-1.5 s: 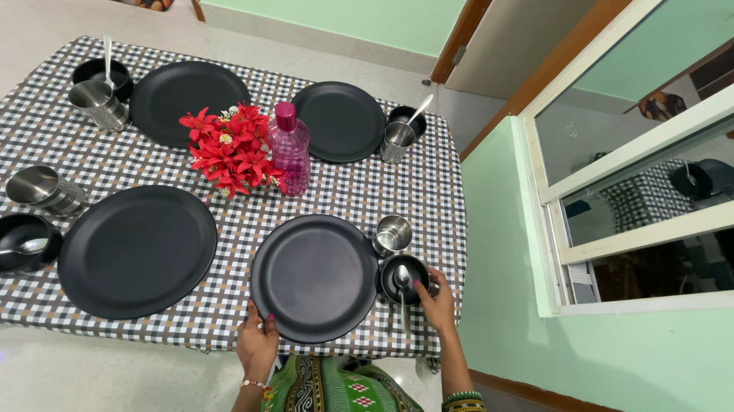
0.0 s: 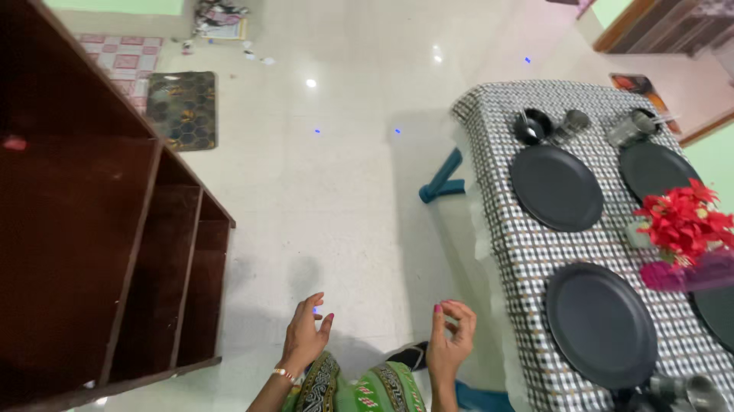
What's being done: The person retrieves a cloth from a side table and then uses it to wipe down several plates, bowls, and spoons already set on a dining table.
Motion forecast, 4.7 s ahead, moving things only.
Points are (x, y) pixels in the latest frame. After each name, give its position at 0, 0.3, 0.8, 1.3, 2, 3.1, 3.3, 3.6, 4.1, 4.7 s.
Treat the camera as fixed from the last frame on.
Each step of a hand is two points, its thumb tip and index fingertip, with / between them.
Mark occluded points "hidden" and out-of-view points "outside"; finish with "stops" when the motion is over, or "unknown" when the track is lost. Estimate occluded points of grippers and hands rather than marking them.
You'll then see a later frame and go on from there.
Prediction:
off-white cloth: hidden hidden outside outside outside (158, 56) (216, 39) (322, 66) (409, 83) (492, 109)
left hand: (330, 318)/(320, 294) (244, 342)/(237, 328) (213, 307)/(213, 299) (183, 248)/(183, 245) (121, 196)/(124, 195) (130, 92)/(148, 90) (208, 62)/(201, 47) (316, 99)/(322, 83) (395, 105)/(413, 90) (472, 120)/(480, 130)
right hand: (438, 311)/(440, 309) (337, 293)/(338, 290) (250, 243)/(250, 240) (117, 142)/(109, 130) outside (220, 65)/(216, 56) (274, 77)/(272, 69) (346, 91)/(354, 84) (406, 116)/(432, 121) (498, 131)/(501, 136)

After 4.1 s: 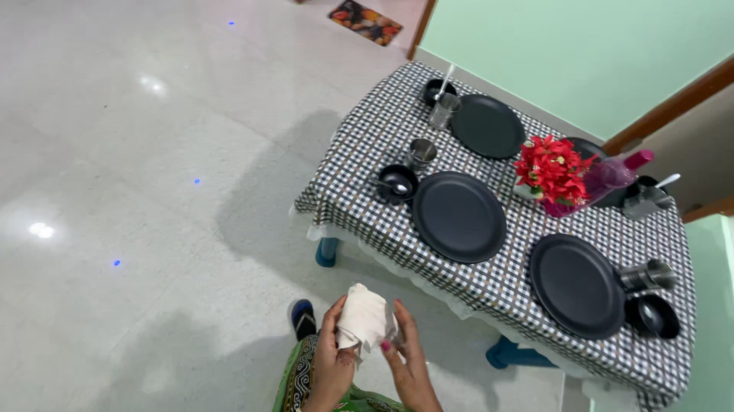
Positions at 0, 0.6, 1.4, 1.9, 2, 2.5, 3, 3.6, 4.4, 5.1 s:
off-white cloth: (365, 319) (413, 226) (472, 212) (483, 205) (487, 206) (487, 212) (410, 157) (413, 171) (402, 165) hidden
steel spoon: (389, 185) (389, 185) (394, 177) (444, 183) (447, 203) (459, 204) stops
left hand: (355, 337)/(349, 298) (401, 247)/(410, 244) (382, 178)/(375, 182) (427, 190)/(429, 189) (428, 204)/(433, 212) (415, 205)/(408, 209) (388, 188)/(380, 173) (382, 187)/(376, 179) stops
right hand: (383, 339)/(396, 305) (424, 231)/(419, 225) (480, 213)/(475, 212) (489, 206)/(482, 205) (492, 207)/(486, 206) (498, 214)/(495, 213) (410, 180)/(406, 168) (404, 189)/(404, 187) (402, 186)/(393, 180) (388, 200)/(393, 196)

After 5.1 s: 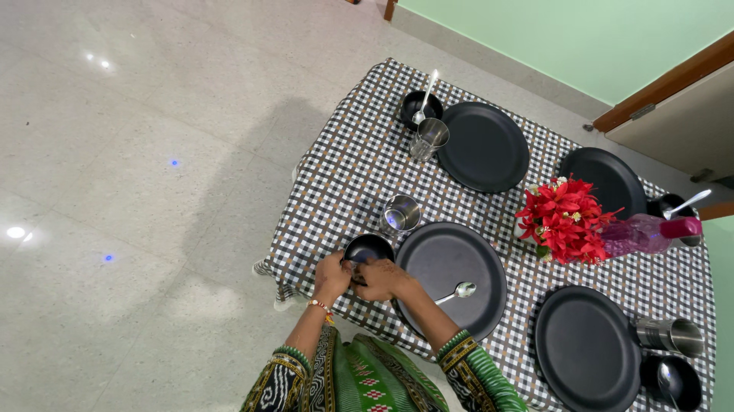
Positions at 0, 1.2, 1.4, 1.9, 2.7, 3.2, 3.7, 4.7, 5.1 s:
off-white cloth: hidden (386, 241) (404, 235) (412, 237) (408, 255) (389, 263) (375, 294) (401, 319) (419, 289)
small black bowl: (368, 256) (377, 280) (379, 260) (379, 259) (379, 262) (372, 270) (389, 280) (389, 278) (363, 268)
left hand: (346, 263)/(345, 252) (337, 262)/(346, 291) (326, 258)/(354, 260) (340, 247)/(351, 242) (327, 238)/(346, 244) (355, 256)/(365, 245) (366, 271)/(383, 252) (377, 263)/(384, 256) (350, 254)/(354, 251)
right hand: (357, 288)/(364, 277) (401, 236)/(387, 239) (414, 248)/(397, 239) (417, 248)/(407, 235) (418, 237)/(405, 231) (410, 249)/(414, 240) (381, 313)/(372, 305) (385, 300)/(371, 286) (434, 273)/(418, 259)

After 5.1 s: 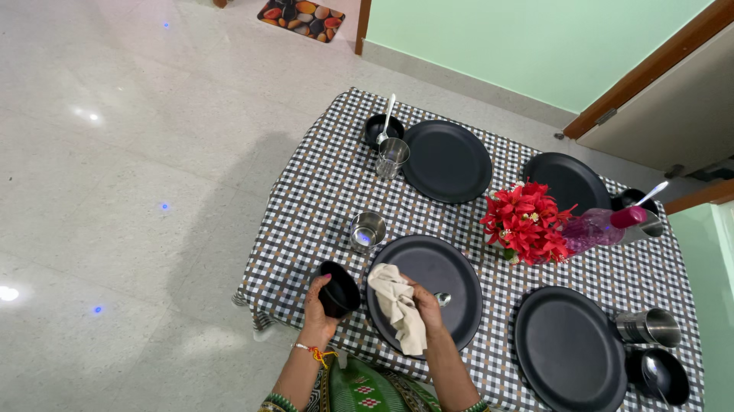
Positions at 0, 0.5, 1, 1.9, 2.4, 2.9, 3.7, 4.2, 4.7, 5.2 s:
off-white cloth: (397, 304) (424, 323) (430, 326) (472, 298) (461, 305) (462, 304) (466, 293) (440, 302) (432, 327) (431, 329)
small black bowl: (337, 288) (342, 275) (335, 272) stops
steel spoon: (442, 299) (442, 299) (442, 299) (479, 302) (497, 309) (496, 314) (445, 297) (446, 328) (412, 300) (354, 301)
left hand: (326, 276)/(332, 273) (326, 278)/(315, 281) (329, 284)/(303, 287) (432, 318)/(433, 312) (457, 317)/(458, 311) (462, 320)/(462, 316) (435, 307)/(439, 309) (446, 328)/(441, 320) (410, 300)/(407, 304) (357, 286)/(344, 281)
right hand: (409, 287)/(394, 275) (438, 306)/(422, 306) (445, 309)/(430, 306) (479, 307)/(480, 301) (473, 295)/(471, 285) (477, 300)/(472, 287) (482, 289)/(470, 285) (440, 314)/(435, 304) (432, 330)/(424, 323) (431, 332)/(424, 327)

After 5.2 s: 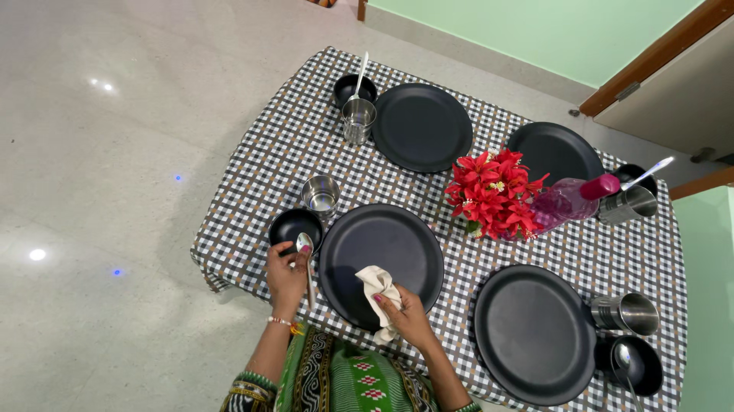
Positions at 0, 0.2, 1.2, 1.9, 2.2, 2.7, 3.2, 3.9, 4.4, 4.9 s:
off-white cloth: (380, 296) (384, 294) (391, 292) (399, 260) (339, 250) (359, 286) (408, 270) (341, 289) (320, 254) (355, 224)
steel spoon: (307, 265) (297, 248) (293, 236) (289, 258) stops
left hand: (307, 250)/(295, 245) (298, 251)/(288, 246) (292, 244)/(287, 249) (326, 295)/(314, 275) (325, 292)/(318, 282) (326, 288)/(320, 285) (325, 291)/(317, 281) (307, 290)/(307, 269) stops
right hand: (379, 299)/(374, 294) (384, 293)/(380, 293) (389, 294)/(385, 293) (386, 285)/(401, 258) (337, 277)/(338, 249) (356, 312)/(362, 280) (389, 293)/(415, 269) (341, 313)/(350, 284) (309, 277)/(320, 249) (343, 244)/(364, 221)

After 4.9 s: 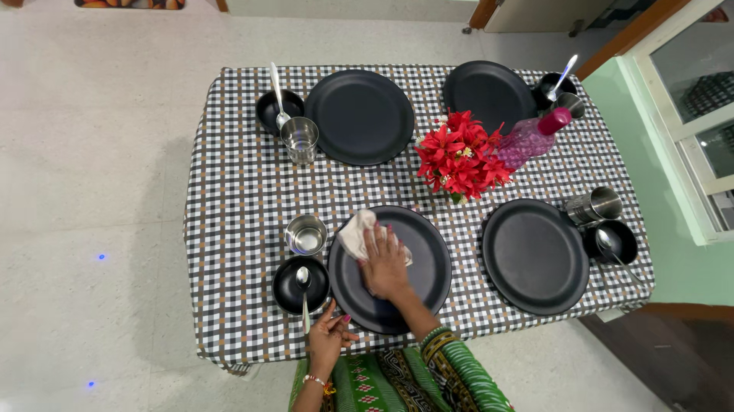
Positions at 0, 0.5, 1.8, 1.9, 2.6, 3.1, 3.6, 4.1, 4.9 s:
off-white cloth: (362, 235) (414, 241) (413, 238) (424, 236) (430, 246) (388, 294) (359, 244) (414, 222) (429, 239)
left hand: (345, 319)/(335, 300) (345, 320)/(334, 300) (353, 313)/(349, 299) (355, 314)/(350, 300) (356, 317)/(351, 304) stops
right hand: (361, 258)/(368, 228) (406, 266)/(417, 240) (408, 261)/(423, 233) (416, 256)/(431, 230) (423, 273)/(424, 243) (392, 325)/(379, 296) (357, 271)/(354, 242) (405, 244)/(409, 218) (416, 262)/(429, 235)

